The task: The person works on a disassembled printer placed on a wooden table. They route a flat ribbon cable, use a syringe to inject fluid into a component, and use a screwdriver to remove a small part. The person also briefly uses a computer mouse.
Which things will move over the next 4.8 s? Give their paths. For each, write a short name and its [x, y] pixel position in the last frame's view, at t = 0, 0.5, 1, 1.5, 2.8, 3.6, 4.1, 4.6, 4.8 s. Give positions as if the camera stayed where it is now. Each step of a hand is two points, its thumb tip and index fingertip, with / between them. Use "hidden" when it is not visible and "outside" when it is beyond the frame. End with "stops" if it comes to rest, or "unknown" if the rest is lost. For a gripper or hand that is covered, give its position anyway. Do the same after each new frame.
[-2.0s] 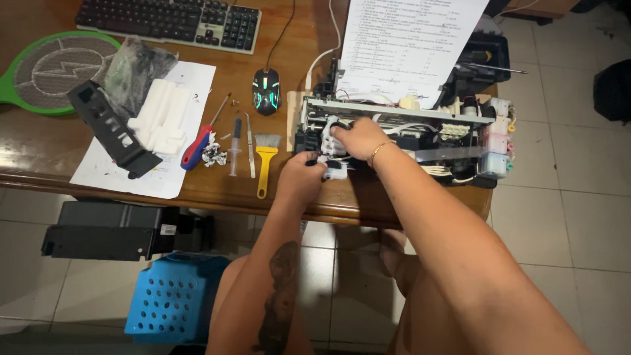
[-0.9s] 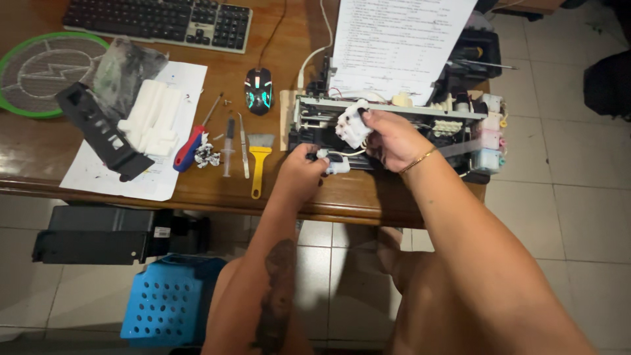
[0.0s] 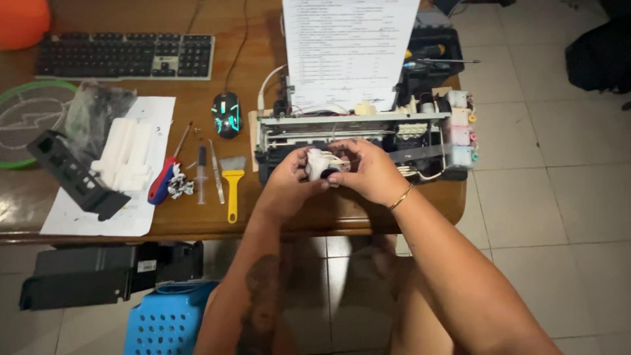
white ink dampers with tubes: [321, 164] [304, 162] [305, 161] [307, 163] [335, 149] [443, 141] [445, 140] [430, 134] [428, 139]
clear plastic strip: [419, 153] hidden hidden hidden [368, 231] [412, 206] [441, 189] [442, 190] [429, 207]
black printhead carriage: [413, 141] [413, 141] [413, 141] [413, 141] hidden hidden hidden [407, 144] [394, 148]
left hand: [325, 185]/[318, 152] [306, 184]/[307, 145] [306, 174]/[304, 145] [312, 175]/[311, 152] [326, 165]/[329, 132] [457, 116]/[426, 141] [464, 97]/[431, 94] [389, 145]/[373, 144] [374, 142]/[361, 141]
right hand: [333, 180]/[329, 154] [380, 159]/[375, 144] [333, 170]/[329, 150] [320, 168]/[320, 162] [372, 158]/[377, 145] [460, 136]/[457, 118] [457, 133]/[451, 118] [443, 126]/[447, 116] [436, 129]/[437, 113]

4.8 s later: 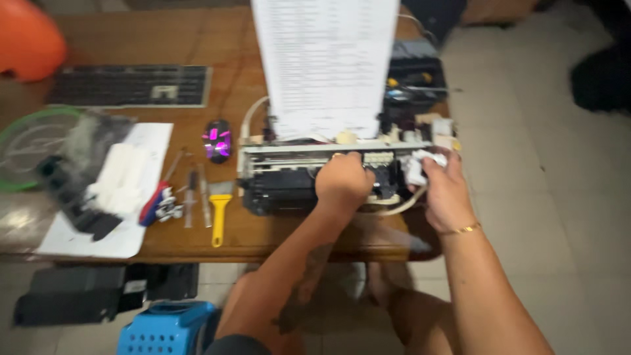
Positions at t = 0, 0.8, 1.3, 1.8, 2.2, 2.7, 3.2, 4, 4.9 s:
white ink dampers with tubes: [420, 168] [368, 161] [364, 166] [363, 166] [363, 164] [364, 163] [363, 162] [359, 163] [347, 161]
clear plastic strip: [389, 233] [314, 234] stops
black printhead carriage: [381, 175] hidden hidden hidden hidden hidden hidden [357, 170] [342, 167]
left hand: [368, 167]/[356, 166] [360, 178]/[364, 144] [360, 190]/[362, 144] [361, 186]/[360, 146] [359, 184]/[358, 144] [362, 182]/[363, 145] [359, 182]/[364, 144] [357, 186]/[351, 144] [347, 178]/[344, 142]
right hand: [427, 158]/[430, 143] [359, 175]/[386, 143] [373, 172]/[372, 150] [371, 165]/[370, 153] [372, 168]/[372, 155] [374, 167]/[376, 155] [376, 169]/[384, 172] [379, 165]/[377, 150] [349, 164]/[356, 142]

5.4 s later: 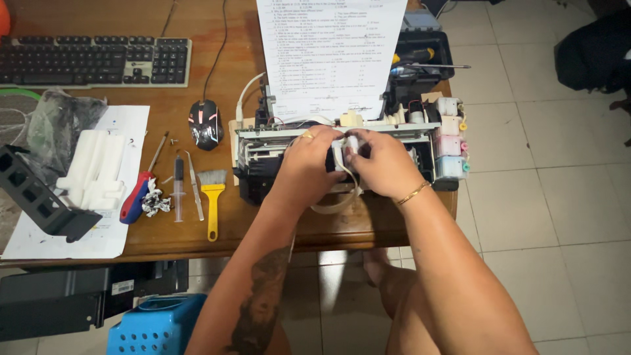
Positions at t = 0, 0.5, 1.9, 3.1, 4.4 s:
white ink dampers with tubes: [343, 151] [343, 153] [345, 150] [355, 154] [343, 158]
clear plastic strip: [332, 258] [332, 258] [332, 258] [332, 258] [279, 244]
black printhead carriage: [337, 159] [338, 159] [338, 158] [353, 162] [345, 164]
left hand: [343, 176]/[339, 134] [340, 177]/[339, 133] [343, 175]/[343, 131] [348, 178]/[344, 140] [358, 203]/[342, 187]
right hand: [347, 156]/[349, 135] [345, 160]/[349, 126] [350, 158]/[353, 135] [383, 166]/[383, 152] [377, 178]/[375, 168]

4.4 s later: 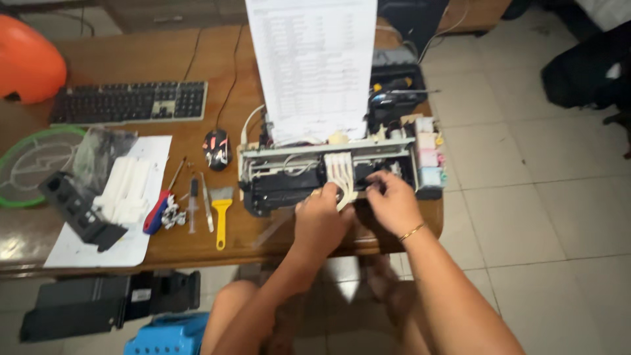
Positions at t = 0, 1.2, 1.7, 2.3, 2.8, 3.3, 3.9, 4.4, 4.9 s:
clear plastic strip: [276, 228] [261, 201] [261, 202] [254, 202] [266, 199] stops
left hand: [351, 207]/[337, 192] [340, 192]/[334, 187] [340, 191]/[325, 177] [337, 191]/[321, 177] [336, 189]/[339, 193] [343, 189]/[345, 190] [338, 195]/[337, 192] [339, 193]/[341, 200] [340, 192]/[343, 198]
right hand: [371, 188]/[370, 179] [353, 189]/[359, 190] [356, 187]/[361, 190] [350, 186]/[359, 187] [348, 186]/[353, 185] stops

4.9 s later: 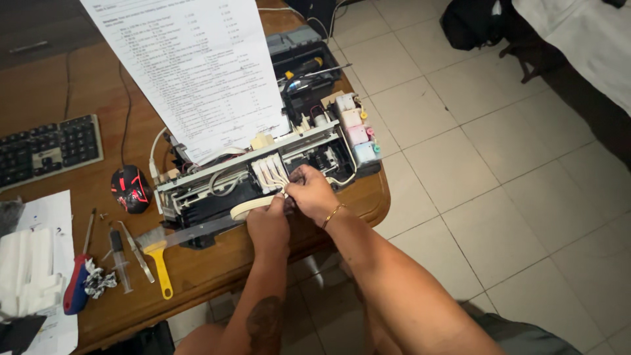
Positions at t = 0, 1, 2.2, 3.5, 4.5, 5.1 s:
clear plastic strip: [202, 230] [206, 223] [206, 223] [205, 224] [222, 217] hidden
left hand: [281, 194]/[286, 198] [287, 194]/[289, 191] [281, 194]/[291, 193] [257, 201]/[272, 201] [194, 210]/[182, 213] [288, 192]/[268, 165]
right hand: [287, 185]/[288, 181] [290, 183]/[292, 178] [291, 180]/[294, 176] stops

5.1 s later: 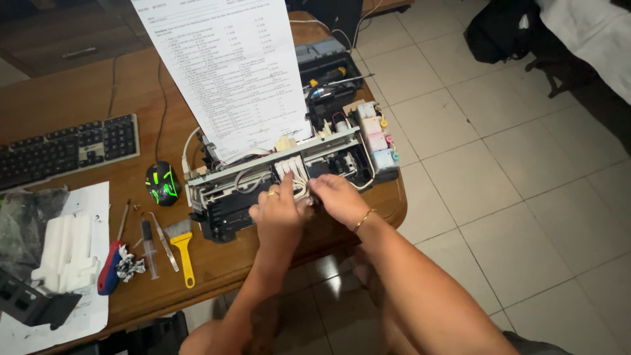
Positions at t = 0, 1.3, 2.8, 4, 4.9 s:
white ink dampers with tubes: [291, 172] [294, 167] [288, 163] [307, 163] [302, 165]
left hand: [306, 200]/[288, 173] [305, 203]/[299, 190] [292, 201]/[299, 196] [288, 205]/[285, 191] [286, 203]/[283, 193]
right hand: [309, 184]/[311, 193] [310, 180]/[323, 188] [307, 177]/[309, 190] [330, 178]/[330, 187] [321, 178]/[330, 187]

